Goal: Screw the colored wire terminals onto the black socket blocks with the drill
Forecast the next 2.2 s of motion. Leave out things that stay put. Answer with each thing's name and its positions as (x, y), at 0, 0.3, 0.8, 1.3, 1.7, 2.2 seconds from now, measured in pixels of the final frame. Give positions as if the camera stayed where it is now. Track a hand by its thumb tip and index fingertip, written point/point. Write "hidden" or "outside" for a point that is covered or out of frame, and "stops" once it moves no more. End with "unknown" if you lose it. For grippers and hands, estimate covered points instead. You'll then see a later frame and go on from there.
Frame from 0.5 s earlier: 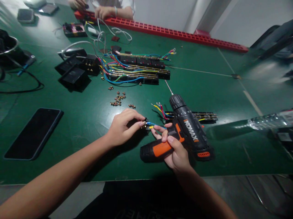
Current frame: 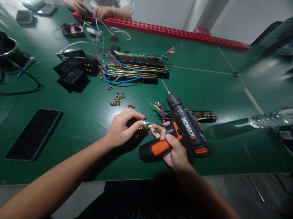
black and orange cordless drill: (185, 127) (185, 126) (183, 124) (184, 125) (212, 140) (227, 156)
left hand: (144, 122)/(144, 119) (143, 120)/(144, 117) (144, 118)/(144, 115) (147, 123)/(148, 121) (144, 119)/(148, 117) (147, 121)/(148, 115)
right hand: (166, 134)/(166, 126) (166, 133)/(165, 126) (165, 132)/(165, 124) (165, 132)/(165, 125) (196, 153)/(184, 140) (215, 172)/(196, 156)

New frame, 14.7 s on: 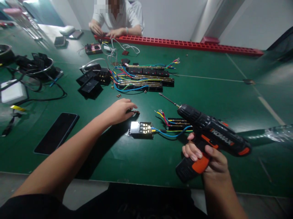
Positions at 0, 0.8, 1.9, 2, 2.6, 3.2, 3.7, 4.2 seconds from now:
black and orange cordless drill: (213, 134) (215, 133) (192, 115) (193, 115) (179, 116) (169, 121) (168, 123) (167, 125)
black socket block with brass terminals: (141, 130) (141, 130) (145, 130) (145, 130) (146, 130) (145, 132) stops
red wire with terminal: (164, 117) (164, 117) (165, 119) (165, 119) (157, 127) (153, 130) (152, 131) (151, 132)
left hand: (134, 112)/(136, 109) (133, 113)/(132, 112) (142, 125)/(143, 123) (142, 125)/(143, 124) (143, 125)/(143, 123) (144, 130)/(145, 128) (146, 130)/(147, 129) (147, 132)/(148, 130)
right hand: (207, 147)/(190, 139) (199, 144)/(191, 132) (175, 123)/(174, 117) (175, 122)/(175, 116) (168, 129)/(165, 129) (160, 136)/(161, 139) unknown

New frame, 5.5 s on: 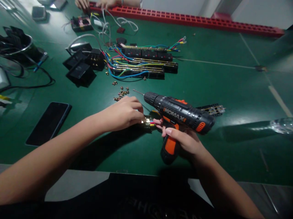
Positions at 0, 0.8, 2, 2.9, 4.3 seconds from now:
black and orange cordless drill: (176, 114) (185, 111) (180, 110) (183, 109) (234, 151)
left hand: (143, 121)/(143, 123) (147, 125)/(146, 129) (141, 112)/(143, 113) (136, 110)/(140, 110) (142, 115)/(144, 110)
right hand: (164, 129)/(163, 136) (171, 122)/(170, 128) (168, 124)/(166, 132) (169, 123)/(164, 119) (221, 168)/(202, 153)

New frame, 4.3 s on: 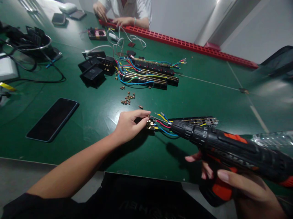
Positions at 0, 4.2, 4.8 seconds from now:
black and orange cordless drill: (227, 152) (240, 186) (241, 145)
left hand: (148, 118)/(150, 114) (157, 124)/(158, 123) (156, 116)/(159, 117)
right hand: (217, 167)/(201, 154) (214, 171)/(219, 179) unknown

